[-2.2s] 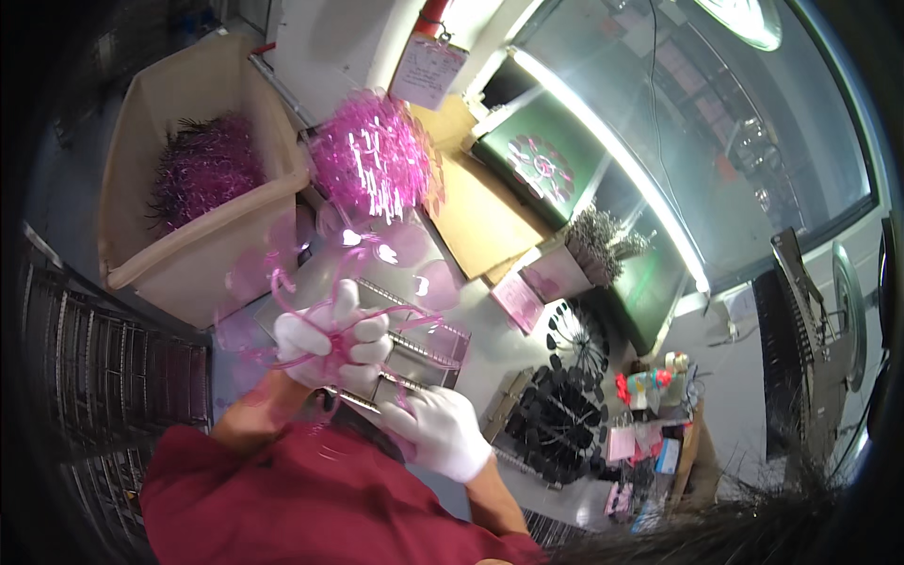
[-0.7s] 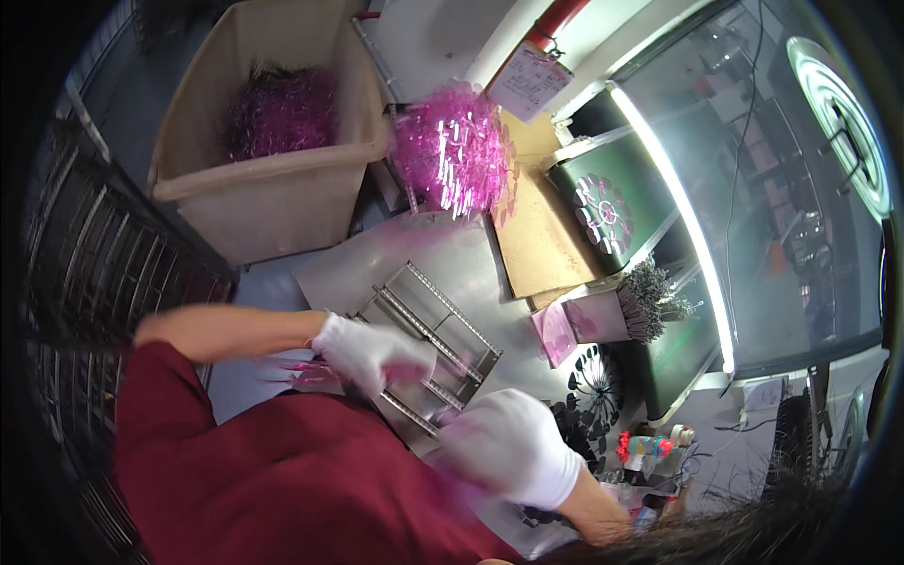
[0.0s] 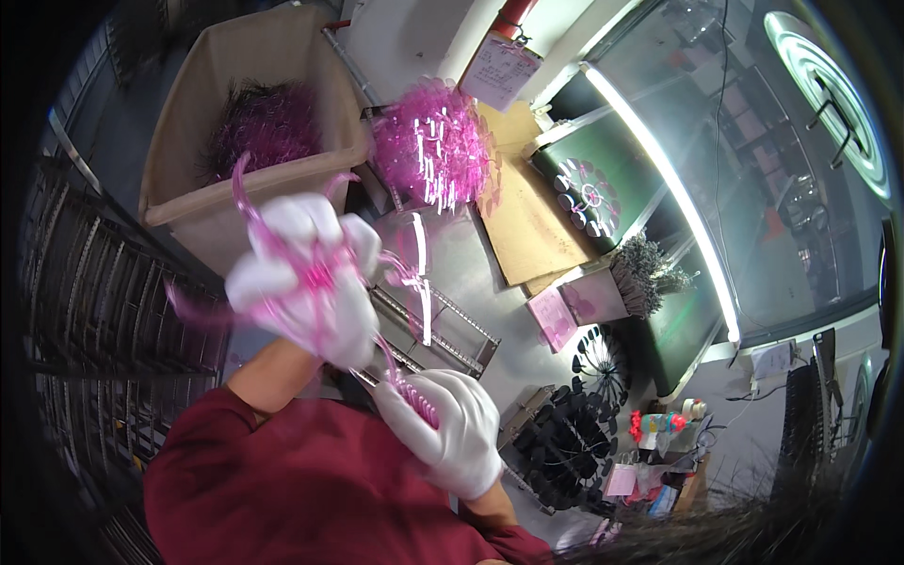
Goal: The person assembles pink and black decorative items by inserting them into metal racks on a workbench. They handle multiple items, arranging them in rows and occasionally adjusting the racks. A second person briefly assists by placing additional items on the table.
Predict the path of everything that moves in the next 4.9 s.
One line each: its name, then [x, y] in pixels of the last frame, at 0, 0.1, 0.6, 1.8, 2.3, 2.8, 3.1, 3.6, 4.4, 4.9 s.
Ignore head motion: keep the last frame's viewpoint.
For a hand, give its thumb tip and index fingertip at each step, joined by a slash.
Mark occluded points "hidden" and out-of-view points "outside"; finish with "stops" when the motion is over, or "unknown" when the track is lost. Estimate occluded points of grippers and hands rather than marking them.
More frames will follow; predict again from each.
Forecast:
pink plastic lens sprue: [316, 275] [270, 236] [299, 112] hidden hidden hidden hidden hidden hidden hidden
stack of pink lenses: [417, 403] [472, 421] [414, 383] [408, 304] [402, 284] [388, 298] [405, 307] [409, 304] [402, 292] [402, 292]
stack of pink lenses: hidden hidden hidden hidden [325, 300] [327, 294] [319, 287] [341, 285] [463, 333] [419, 322]
left hand: [338, 284]/[273, 257] [308, 266]/[232, 218] [314, 160]/[281, 94] [409, 361]/[430, 323] [346, 311]/[351, 297] [346, 303]/[338, 297] [347, 306]/[337, 289] [367, 307]/[358, 291] [390, 313]/[380, 283] [348, 302]/[343, 287]
right hand: [409, 415]/[402, 389] [418, 412]/[427, 378] [403, 385]/[408, 350] [380, 371]/[397, 333] [389, 321]/[401, 289] [377, 329]/[386, 299] [400, 347]/[420, 310] [406, 336]/[429, 304] [438, 363]/[458, 327] [392, 339]/[407, 316]

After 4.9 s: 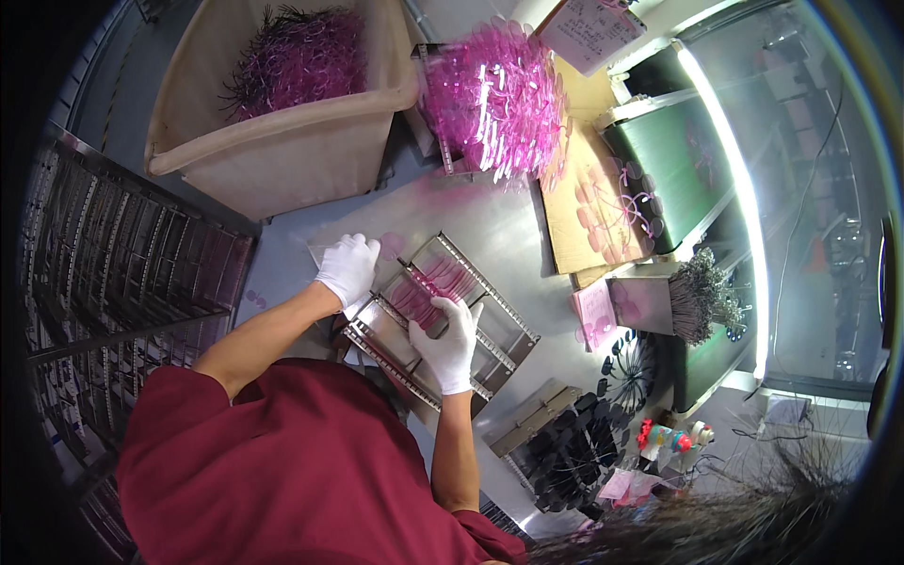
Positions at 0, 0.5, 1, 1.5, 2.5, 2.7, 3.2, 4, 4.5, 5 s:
stack of pink lenses: [449, 307] [466, 323] hidden hidden hidden hidden hidden hidden hidden hidden
single pink lens: [387, 249] [377, 239] [475, 339] [459, 320] hidden hidden hidden hidden hidden hidden
black plastic lens sprue: [627, 374] [627, 374] [627, 374] [627, 374] [636, 384] [624, 373] [609, 476] [581, 535] [525, 553] [563, 538]
left hand: [371, 267]/[368, 250] [363, 260]/[357, 238] [470, 321]/[470, 307] [439, 328]/[473, 303] [503, 478]/[500, 475] [493, 479]/[490, 476] [585, 482]/[601, 462] [566, 546]/[587, 527] outside outside
right hand: [417, 321]/[437, 299] [448, 346]/[478, 314] [476, 345]/[472, 338] [459, 327]/[458, 340] [630, 417]/[633, 414] [616, 395]/[622, 394] [584, 487]/[607, 468] [598, 516]/[625, 504] [553, 552]/[551, 550] [593, 522]/[630, 512]

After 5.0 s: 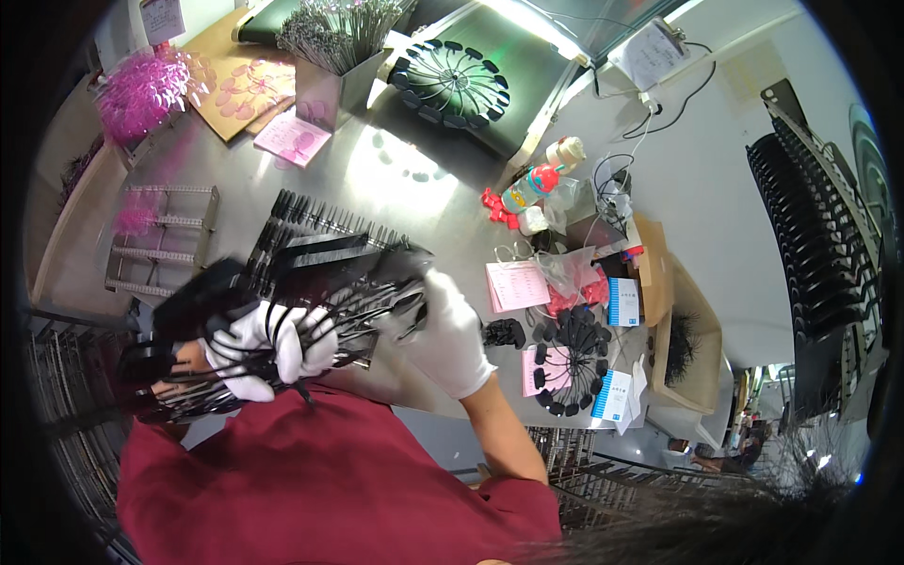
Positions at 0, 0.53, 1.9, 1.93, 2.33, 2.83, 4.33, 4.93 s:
black plastic lens sprue: [282, 350] [268, 390] [234, 372] [234, 373] [229, 375] [163, 382] [209, 544] [229, 511]
left hand: [267, 406]/[280, 385] [249, 435]/[283, 419] [225, 429]/[240, 392] [226, 429]/[240, 393] [238, 435]/[241, 402] [233, 407]/[231, 372] [238, 505]/[269, 480] [274, 490]/[264, 476]
right hand: [383, 320]/[416, 262] [413, 411]/[407, 407] [477, 318]/[483, 311] [476, 318]/[481, 308] [463, 324]/[451, 319] [378, 287]/[376, 235] [270, 498]/[229, 493] [271, 504]/[265, 486]

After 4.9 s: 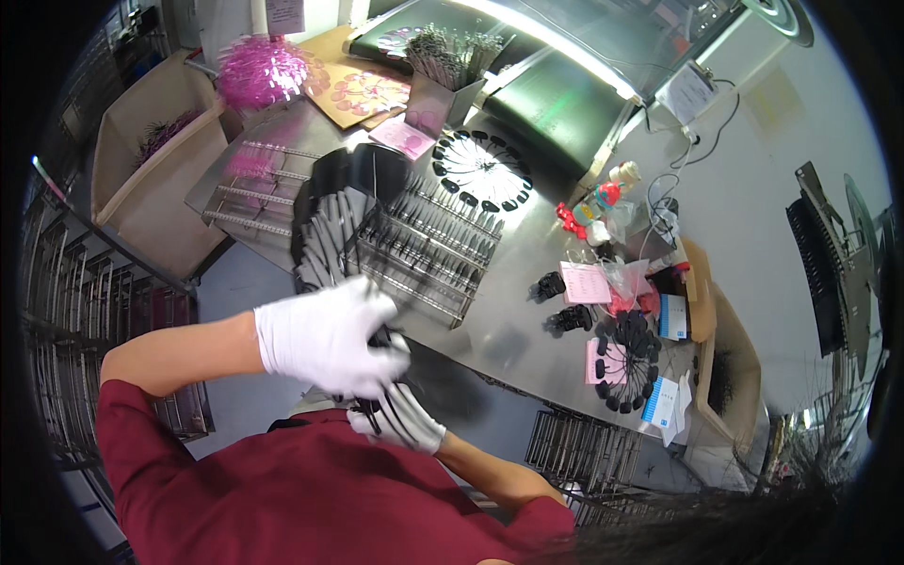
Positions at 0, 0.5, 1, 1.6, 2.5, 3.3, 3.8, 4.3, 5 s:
black plastic lens sprue: [370, 325] [326, 244] [327, 175] [366, 238] [290, 194] hidden hidden hidden hidden
stack of black lenses: hidden [332, 343] [339, 313] [363, 303] [395, 288] [401, 288] [380, 295] [375, 277] [406, 310]
left hand: [370, 386]/[371, 360] [343, 239]/[353, 225] [347, 181]/[352, 156] [371, 228]/[386, 202] [291, 194]/[302, 163] [405, 302]/[410, 277] [383, 299]/[394, 268] [302, 257]/[304, 254] [315, 262]/[318, 256]
right hand: [347, 420]/[344, 404] [332, 350]/[325, 324] [322, 286]/[320, 285] [333, 323]/[342, 311] [371, 281]/[375, 259] [367, 331]/[386, 252] [362, 311]/[364, 263] [362, 272]/[360, 262] [392, 314]/[410, 274]

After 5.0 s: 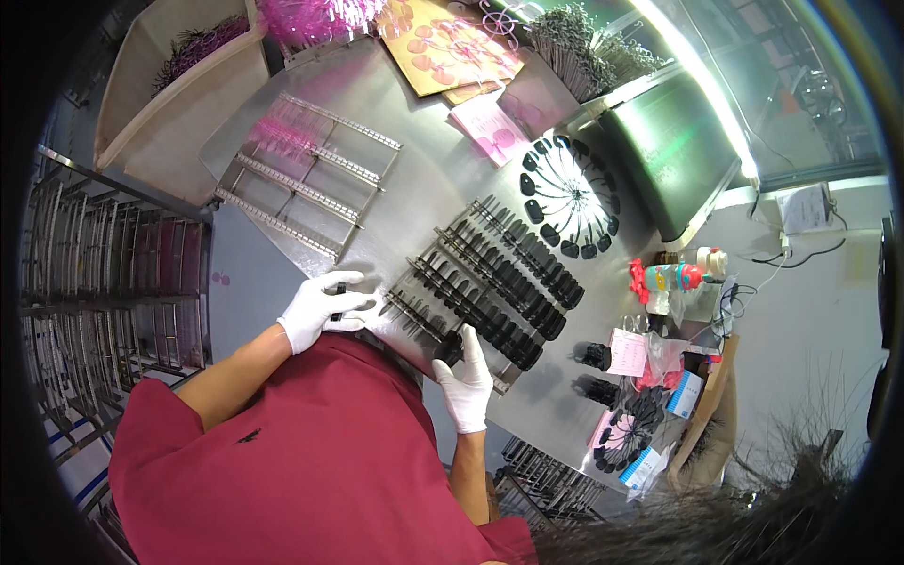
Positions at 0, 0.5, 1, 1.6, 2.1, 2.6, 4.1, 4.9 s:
stack of black lenses: [448, 346] [432, 329] [432, 329] hidden hidden hidden hidden hidden
stack of black lenses: [339, 299] [476, 383] [488, 367] [497, 382] [508, 385] [504, 381] hidden hidden
metal rack of black lenses: [483, 294] [483, 294] [483, 294] [483, 294] [483, 294] [483, 294] [484, 294] [514, 300]
left hand: [359, 296]/[361, 275] [481, 421]/[484, 333] [409, 346]/[438, 325] [440, 373]/[482, 357] [466, 406]/[508, 399] [422, 357]/[446, 349] [560, 24]/[556, 25] [345, 108]/[348, 118]
right hand: [435, 363]/[467, 326] [447, 416]/[480, 383] [479, 370]/[489, 357] [494, 400]/[515, 371] [499, 409]/[515, 383] [496, 389]/[527, 362] [507, 378]/[509, 372] [551, 384]/[549, 381]

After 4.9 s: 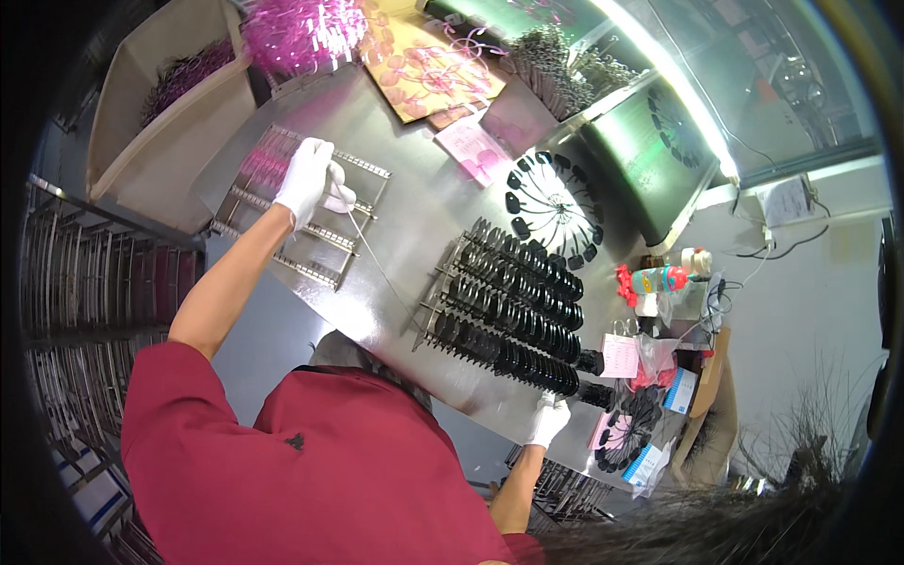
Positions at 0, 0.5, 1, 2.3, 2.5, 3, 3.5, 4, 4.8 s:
metal rack of black lenses: [504, 314] [508, 316] [513, 308] [507, 313] [501, 311] [473, 325] [477, 319] [528, 323] [526, 279]
thin metal rod: [367, 246] [372, 279] [392, 278] [382, 307] [415, 318] hidden hidden hidden hidden
left hand: [330, 142]/[334, 150] [313, 178]/[318, 184] [337, 179]/[346, 187] [347, 272]/[339, 286] [401, 297]/[406, 305] [378, 307]/[381, 306] [380, 329]/[382, 318] [426, 351]/[411, 353] [428, 272]/[418, 278]
right hand: [547, 391]/[545, 388] [556, 387]/[549, 391] [564, 379]/[560, 387] [550, 394]/[545, 398] [539, 396]/[537, 402] [485, 406]/[501, 400] [615, 293]/[618, 292] [599, 276]/[611, 279] [602, 281]/[609, 283]

